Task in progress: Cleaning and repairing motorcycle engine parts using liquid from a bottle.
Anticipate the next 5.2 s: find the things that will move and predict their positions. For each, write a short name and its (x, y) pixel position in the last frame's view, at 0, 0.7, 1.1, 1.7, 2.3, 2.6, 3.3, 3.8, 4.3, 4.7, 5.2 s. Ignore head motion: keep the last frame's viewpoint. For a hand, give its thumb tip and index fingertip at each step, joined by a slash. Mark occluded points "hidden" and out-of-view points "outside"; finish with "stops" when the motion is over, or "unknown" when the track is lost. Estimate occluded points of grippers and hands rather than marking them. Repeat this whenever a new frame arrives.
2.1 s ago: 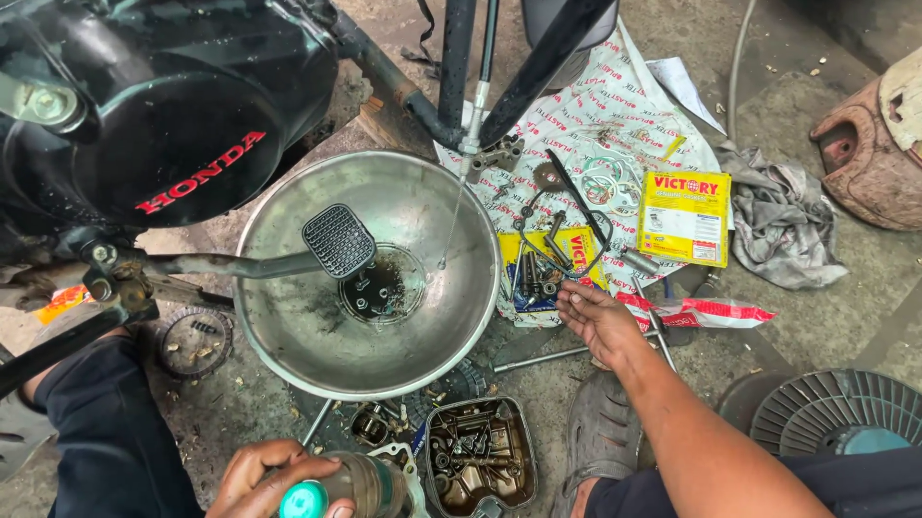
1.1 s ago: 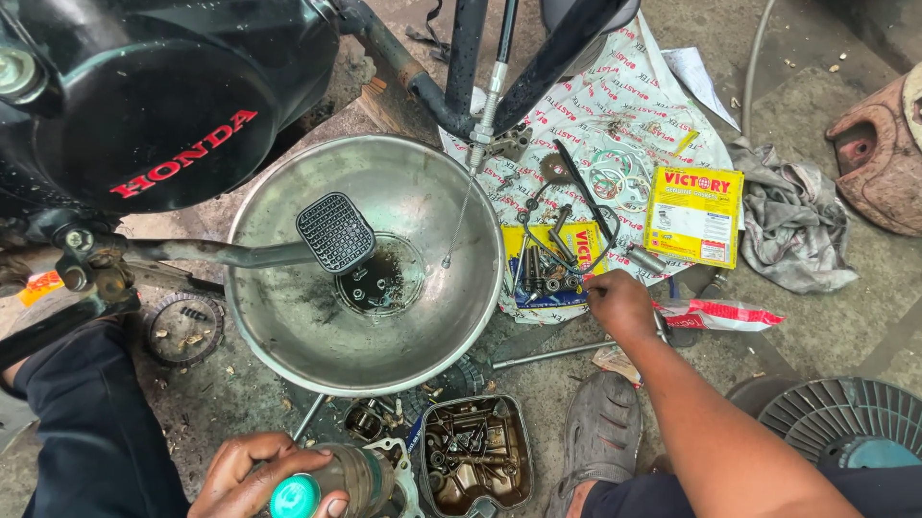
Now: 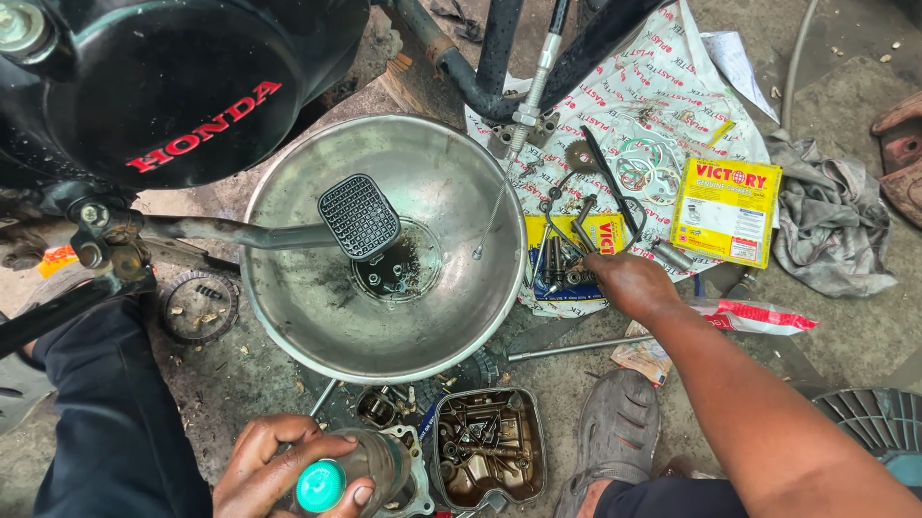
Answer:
clear plastic bottle with teal cap: (350, 472) (341, 485) (335, 473) (333, 467) (333, 477) (340, 483) (350, 485) (352, 486) (374, 495) stops
left hand: (363, 474)/(341, 441) (372, 487)/(352, 447) (364, 477)/(346, 438) (362, 473)/(340, 433) (357, 479)/(335, 438) (358, 485)/(338, 445) (378, 492)/(357, 450) (386, 498)/(371, 449) (385, 500)/(390, 463) (390, 499)/(398, 469) (389, 493)/(396, 468)
right hand: (605, 281)/(590, 266) (596, 282)/(585, 279) (591, 276)/(579, 273) (603, 294)/(575, 262) (606, 295)/(598, 264) (612, 301)/(596, 269) (588, 301)/(582, 290) (592, 272)/(595, 263) (429, 304)/(424, 288) (432, 296)/(427, 294) (419, 298)/(413, 291)

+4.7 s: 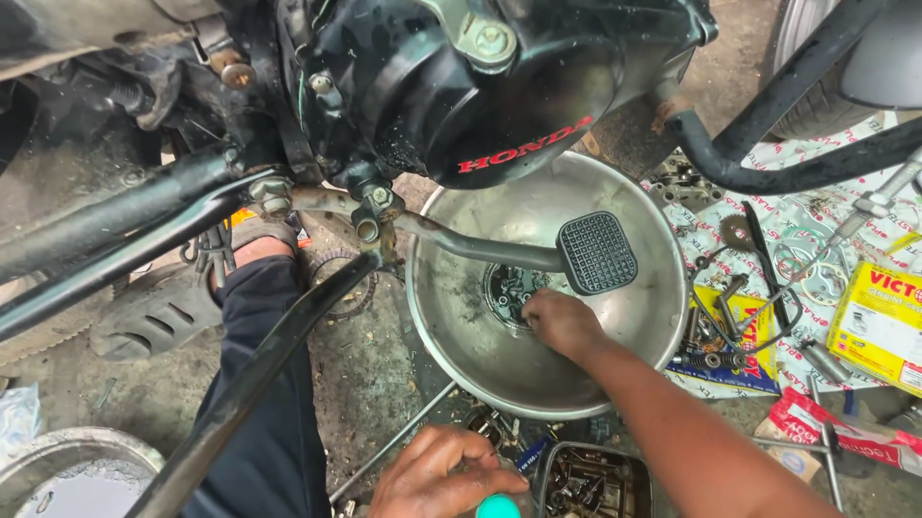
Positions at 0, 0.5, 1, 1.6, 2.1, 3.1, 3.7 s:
small metal nuts and washers: (510, 299) (510, 299) (510, 299) (522, 301) (538, 302) (519, 295) (533, 287)
left hand: (506, 513)/(514, 485) (508, 507)/(511, 484) (507, 511)/(511, 484) (512, 511)/(515, 489) (515, 514)/(516, 488) (512, 514)/(517, 485) outside/(528, 492)
right hand: (532, 319)/(526, 316) (522, 319)/(517, 311) (528, 331)/(527, 325) (532, 309)/(527, 294) (543, 313)/(538, 299) (522, 308)/(518, 279) (529, 296)/(533, 281)

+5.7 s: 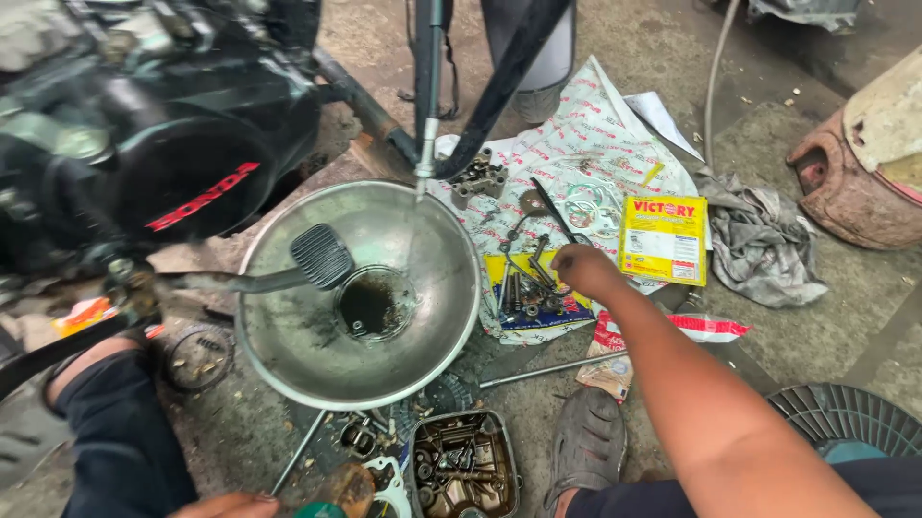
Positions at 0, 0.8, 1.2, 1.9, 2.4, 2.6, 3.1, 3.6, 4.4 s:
clear plastic bottle with teal cap: (339, 496) (320, 510) stops
left hand: outside/(175, 507) (275, 391)/(308, 301) (301, 384)/(311, 338) (128, 344)/(154, 291) (92, 346)/(181, 304) (95, 341)/(181, 302) (95, 357)/(183, 303) (106, 340)/(191, 293) (154, 305)/(234, 276)
right hand: (560, 272)/(555, 266) (437, 345)/(430, 327) (437, 335)/(433, 333) (427, 352)/(421, 349) (419, 341)/(417, 341) (414, 345)/(415, 342) (397, 357)/(399, 349) (404, 337)/(402, 330) (401, 331)/(396, 313)

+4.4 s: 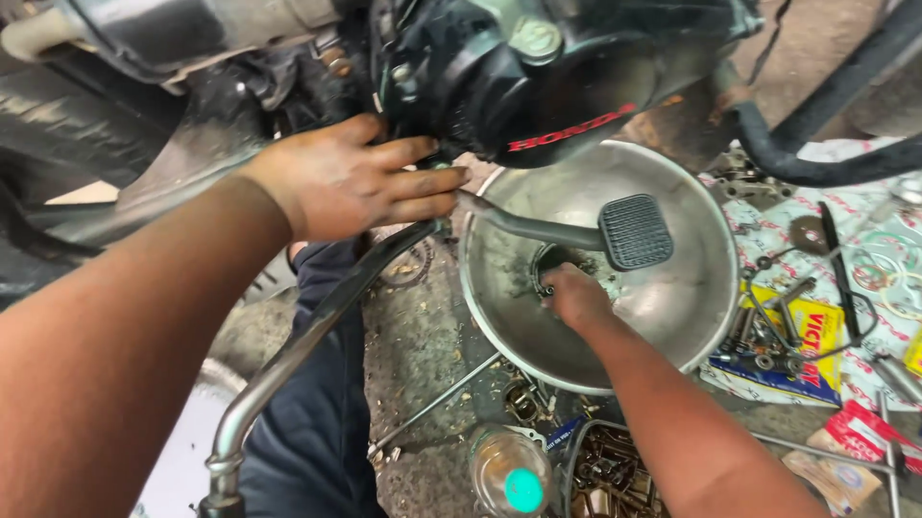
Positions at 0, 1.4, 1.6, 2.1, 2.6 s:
left hand: (383, 201)/(458, 196) (336, 183)/(400, 173) (340, 207)/(387, 187) (325, 201)/(387, 186) (379, 200)/(454, 184)
right hand: (543, 302)/(544, 282) (707, 258)/(704, 254) (748, 297)/(752, 307) (738, 313)/(742, 308) (693, 305)/(693, 310)

